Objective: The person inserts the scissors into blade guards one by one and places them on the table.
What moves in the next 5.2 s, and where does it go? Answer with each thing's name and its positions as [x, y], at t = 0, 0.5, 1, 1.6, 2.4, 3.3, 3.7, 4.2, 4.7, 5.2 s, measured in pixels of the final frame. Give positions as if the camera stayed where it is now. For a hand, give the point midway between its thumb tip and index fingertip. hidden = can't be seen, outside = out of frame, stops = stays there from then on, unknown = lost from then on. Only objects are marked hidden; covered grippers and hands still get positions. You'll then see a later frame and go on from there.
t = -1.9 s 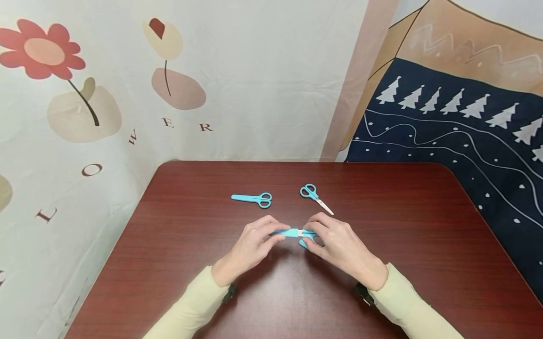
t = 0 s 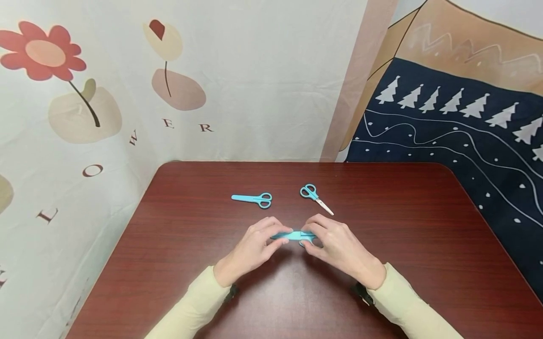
small blue-handled scissors: [302, 236] [299, 241] [299, 240] [279, 233] [253, 221] stops
blue plastic blade guard: [287, 235] [283, 241] [284, 239] [264, 231] [239, 219] stops
left hand: [283, 238] [284, 244] [280, 242] [259, 235] [235, 221] [237, 217] [238, 212] [239, 221] unknown
right hand: [297, 239] [294, 243] [289, 242] [309, 231] [324, 225] [326, 222] [318, 216] [300, 209] [289, 203] [299, 199]

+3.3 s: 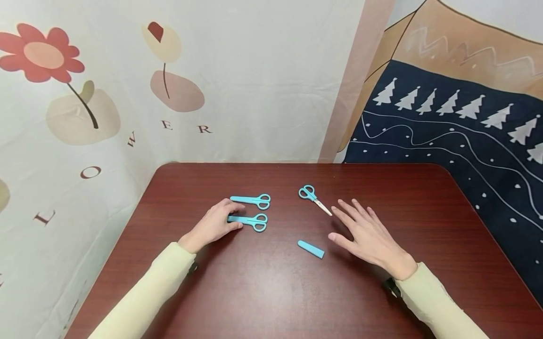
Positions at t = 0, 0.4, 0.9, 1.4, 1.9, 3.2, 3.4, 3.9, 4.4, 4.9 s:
small blue-handled scissors: [315, 200] [315, 200] [315, 200] [315, 200] [314, 202] [328, 213] [334, 215] [348, 213] [365, 222] [369, 226]
right hand: [324, 223] [317, 217] [298, 209] [288, 204] [298, 200] [322, 215] [327, 217] [342, 217] [358, 225] [364, 231]

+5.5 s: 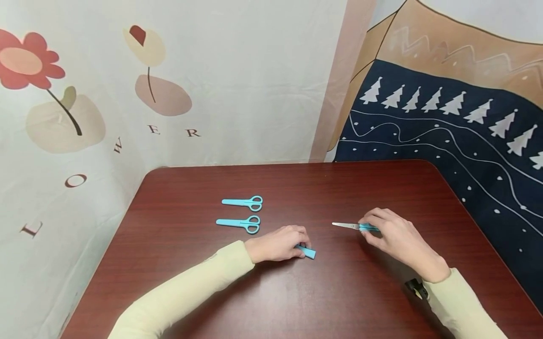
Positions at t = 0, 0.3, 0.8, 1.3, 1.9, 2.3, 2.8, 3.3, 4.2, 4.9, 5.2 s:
small blue-handled scissors: [359, 227] [354, 226] [338, 226] [327, 224] [319, 229] [315, 230] [312, 231] [310, 231] [304, 233] stops
blue plastic blade guard: [305, 251] [303, 243] [292, 236] [281, 228] [276, 231] [273, 231] [274, 233] [276, 233] stops
left hand: [299, 255] [298, 247] [288, 240] [278, 231] [273, 233] [269, 234] [270, 236] [272, 237] stops
right hand: [355, 231] [351, 230] [335, 230] [324, 228] [316, 232] [312, 235] [308, 235] [304, 235] [297, 237] stops

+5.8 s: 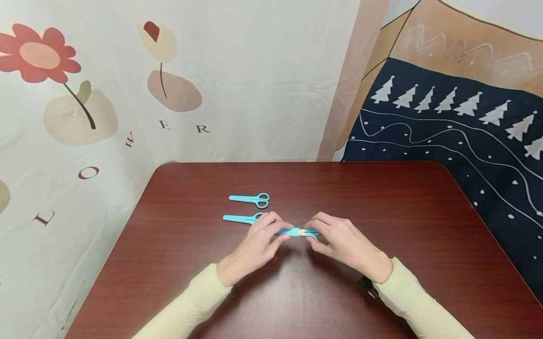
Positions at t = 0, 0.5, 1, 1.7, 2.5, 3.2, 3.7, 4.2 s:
small blue-handled scissors: [307, 233] [307, 233] [307, 233] [306, 234] [304, 235] [302, 238] [298, 240] [277, 242]
blue plastic blade guard: [288, 232] [288, 232] [288, 232] [289, 233] [291, 234] [289, 238] [284, 240] [262, 240]
left hand: [284, 234] [284, 234] [285, 234] [284, 236] [287, 236] [285, 240] [276, 241] [255, 242]

